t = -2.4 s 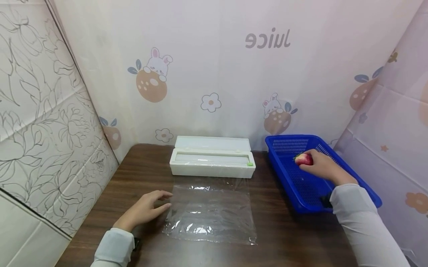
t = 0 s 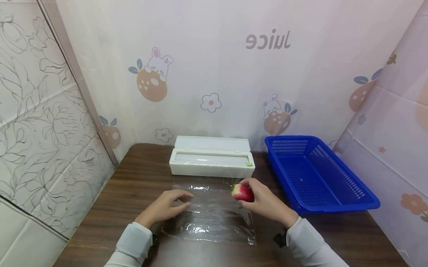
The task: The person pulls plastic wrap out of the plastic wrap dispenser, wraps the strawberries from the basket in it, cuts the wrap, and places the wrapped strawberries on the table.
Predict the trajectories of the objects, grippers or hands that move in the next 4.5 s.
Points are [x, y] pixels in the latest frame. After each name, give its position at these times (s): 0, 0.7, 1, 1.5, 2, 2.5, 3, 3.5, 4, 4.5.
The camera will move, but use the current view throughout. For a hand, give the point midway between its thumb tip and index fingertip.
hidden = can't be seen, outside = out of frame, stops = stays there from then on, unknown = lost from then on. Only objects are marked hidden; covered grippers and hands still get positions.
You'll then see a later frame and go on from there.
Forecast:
red strawberry: [243, 193] [228, 201] [224, 203] [218, 209] [212, 216] [209, 220] [210, 222] stops
left hand: [198, 202] [214, 202] [217, 203] [217, 211] [211, 218] [209, 222] [209, 224] [204, 222] [193, 238] [192, 240]
right hand: [246, 195] [231, 203] [228, 205] [223, 212] [219, 219] [217, 223] [216, 225] [221, 225] [232, 240] [234, 244]

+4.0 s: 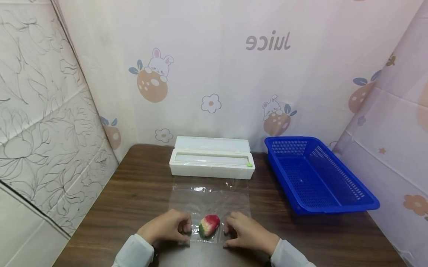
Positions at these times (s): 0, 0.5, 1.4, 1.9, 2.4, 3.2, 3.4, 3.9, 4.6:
clear plastic wrap sheet: [209, 211] [209, 209] [210, 208] [209, 206] [209, 207] [210, 206] [210, 204] [211, 201] [210, 200]
left hand: [194, 239] [192, 241] [192, 238] [192, 234] [215, 238] [211, 228] [212, 227] [211, 224] [211, 218]
right hand: [232, 241] [234, 244] [234, 237] [232, 236] [229, 235] [222, 227] [220, 229] [219, 224] [220, 220]

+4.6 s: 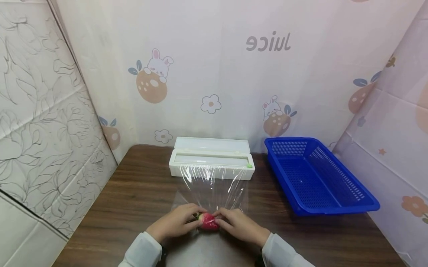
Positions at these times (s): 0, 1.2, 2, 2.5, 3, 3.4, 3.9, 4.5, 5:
red strawberry: [208, 221] [210, 218] [209, 216] [210, 215] [210, 213] [209, 212] [209, 209] [209, 206] [209, 202]
clear plastic wrap sheet: [211, 198] [211, 197] [210, 195] [210, 193] [210, 192] [209, 191] stops
left hand: [211, 218] [212, 212] [210, 211] [212, 207] [213, 214] [214, 213] [214, 209] [214, 207] [213, 201]
right hand: [220, 221] [225, 214] [216, 219] [216, 218] [216, 216] [217, 214] [216, 211] [217, 208] [214, 205]

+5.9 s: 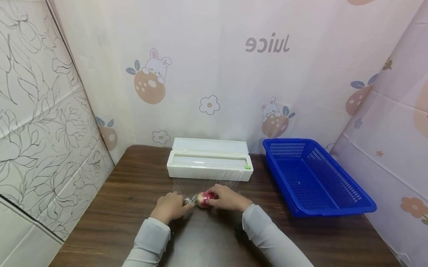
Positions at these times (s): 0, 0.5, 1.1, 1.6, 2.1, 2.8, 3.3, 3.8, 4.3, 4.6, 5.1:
red strawberry: [206, 199] [207, 197] [206, 195] [207, 192] [207, 190] stops
left hand: [196, 204] [209, 200] [210, 197] [211, 193] [213, 191] [210, 189] [200, 182] [178, 159] [179, 160] stops
right hand: [212, 200] [211, 195] [213, 190] [215, 194] [215, 192] [214, 190] [216, 189] [215, 188] [216, 188] [216, 188] [231, 176]

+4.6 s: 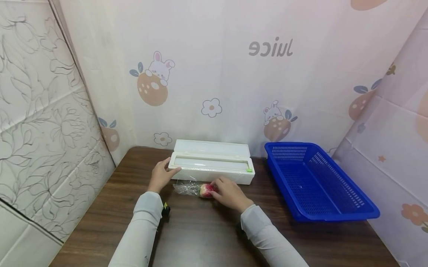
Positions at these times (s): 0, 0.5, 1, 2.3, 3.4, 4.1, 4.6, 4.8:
green sliding cutter on dispenser: [249, 171] [249, 171] [250, 171] [248, 171] [240, 170] [239, 170] stops
right hand: [217, 190] [232, 179] [251, 171] [253, 173] [249, 173] [242, 174] stops

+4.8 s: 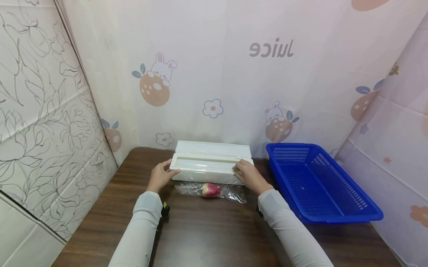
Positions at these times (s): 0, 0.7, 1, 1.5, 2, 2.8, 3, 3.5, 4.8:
green sliding cutter on dispenser: [236, 171] [229, 169] [227, 169] [226, 169] [223, 169] [218, 168] [217, 168] [217, 168] [213, 169]
right hand: [240, 173] [237, 172] [235, 171] [232, 170] [229, 171] [225, 171] [224, 171] [222, 170] [219, 171]

